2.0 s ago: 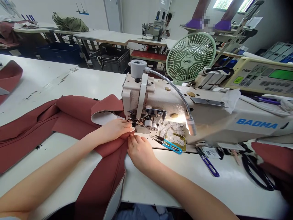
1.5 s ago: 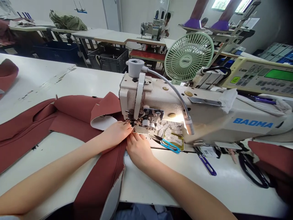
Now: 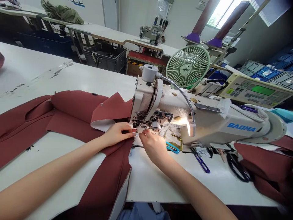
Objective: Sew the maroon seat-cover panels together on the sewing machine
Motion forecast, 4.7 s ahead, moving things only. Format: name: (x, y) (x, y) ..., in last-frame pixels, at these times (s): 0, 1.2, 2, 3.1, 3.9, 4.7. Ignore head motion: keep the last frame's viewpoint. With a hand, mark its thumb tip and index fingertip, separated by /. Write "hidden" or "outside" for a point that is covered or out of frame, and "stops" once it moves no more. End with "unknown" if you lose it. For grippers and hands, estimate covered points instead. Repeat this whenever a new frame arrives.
small white label: (140, 130) (136, 133) (135, 134) (134, 132) (132, 129) hidden
left hand: (135, 134)/(129, 138) (135, 130)/(130, 136) (135, 131)/(129, 136) (131, 128)/(131, 131) (131, 134)/(130, 135) (131, 133)/(128, 136)
right hand: (146, 137)/(143, 140) (137, 132)/(138, 136) (138, 133)/(139, 136) (138, 132)/(137, 133) (138, 130)/(137, 130) (131, 146)/(130, 144)

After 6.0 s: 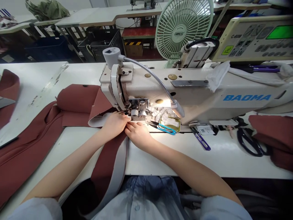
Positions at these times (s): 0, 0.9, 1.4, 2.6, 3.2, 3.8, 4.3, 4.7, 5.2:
maroon seat-cover panels with white backing: (76, 113) (76, 114) (75, 114) (72, 110) (69, 114) (71, 115) (70, 118) (71, 113) (71, 114)
left hand: (126, 121)/(126, 125) (107, 131)/(119, 128) (122, 126)/(128, 123) (120, 120)/(127, 121) (123, 122)/(126, 122) (126, 120)/(126, 123) (110, 113)/(116, 114) (118, 126)/(125, 122) unknown
right hand: (128, 131)/(128, 132) (131, 148)/(130, 144) (132, 141)/(133, 141) (129, 129)/(129, 126) (127, 129)/(125, 124) (122, 128)/(121, 126) (118, 135)/(118, 127) (112, 137)/(112, 132) (111, 137)/(110, 135)

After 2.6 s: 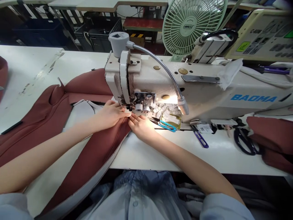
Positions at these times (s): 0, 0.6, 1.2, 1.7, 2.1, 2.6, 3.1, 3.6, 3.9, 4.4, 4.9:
maroon seat-cover panels with white backing: (71, 101) (67, 106) (69, 106) (68, 110) (70, 105) (69, 105) (69, 106) (70, 105) (69, 106) (67, 109) (65, 111)
left hand: (122, 115)/(128, 116) (124, 117)/(127, 117) (127, 115)/(127, 118) (111, 107)/(117, 108) (119, 120)/(126, 117) unknown
right hand: (130, 124)/(129, 121) (128, 125)/(126, 119) (123, 122)/(121, 121) (118, 130)/(118, 121) (113, 132)/(112, 127) (111, 131)/(110, 130) (119, 131)/(117, 129) (119, 133)/(119, 134) (122, 129)/(121, 130) (95, 154)/(94, 153) (107, 157)/(104, 146)

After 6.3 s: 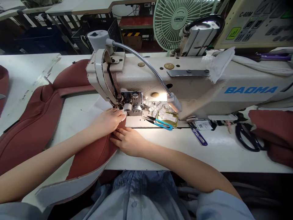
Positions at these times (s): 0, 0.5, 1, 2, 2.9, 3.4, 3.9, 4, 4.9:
maroon seat-cover panels with white backing: (57, 110) (59, 110) (59, 113) (49, 115) (23, 130) (24, 140) (24, 143) stops
blue thread snips: (161, 123) (161, 123) (161, 123) (161, 123) (161, 123) (151, 120) (116, 130) (108, 130) (96, 129)
left hand: (118, 119)/(123, 118) (118, 119)/(124, 117) (118, 119)/(124, 116) (116, 121)/(123, 115) (73, 133)/(78, 135) (86, 134)/(88, 130) (82, 134)/(84, 134) (81, 135)/(84, 136) (76, 135)/(83, 135)
right hand: (116, 144)/(112, 139) (115, 143)/(112, 139) (116, 143)/(112, 139) (115, 141)/(110, 139) (131, 129)/(129, 126) (153, 124)/(153, 117) (119, 128)/(122, 127) (107, 131)/(111, 127) (96, 132)/(100, 126)

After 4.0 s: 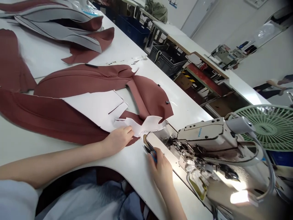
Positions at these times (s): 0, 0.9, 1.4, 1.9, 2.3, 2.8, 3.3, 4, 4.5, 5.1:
maroon seat-cover panels with white backing: (89, 101) (89, 102) (89, 101) (122, 107) stops
blue thread snips: (152, 153) (140, 140) (138, 137) (180, 177) (186, 190) (195, 209) outside stops
left hand: (130, 136)/(130, 138) (127, 133)/(129, 137) (130, 133)/(130, 137) (136, 174)/(148, 181) (170, 180)/(176, 168) (172, 180)/(179, 170) (173, 180)/(179, 169) (183, 197)/(193, 191) (180, 194)/(183, 188) (169, 184)/(158, 179)
right hand: (151, 154)/(152, 151) (140, 144)/(143, 139) (139, 143)/(141, 143) (180, 177)/(180, 169) (189, 172)/(185, 165) (192, 207)/(197, 199) outside outside outside (177, 154)/(174, 150)

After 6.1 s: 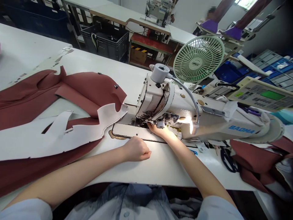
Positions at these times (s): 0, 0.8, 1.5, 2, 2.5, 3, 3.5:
left hand: (149, 151)/(139, 154) (162, 153)/(154, 157) (251, 181)/(236, 183) (248, 181)/(234, 181) (239, 167)/(237, 171) (242, 172)/(240, 175) (242, 173)/(241, 175)
right hand: (146, 122)/(146, 119) (156, 154)/(156, 138) (251, 138)/(247, 138) unknown

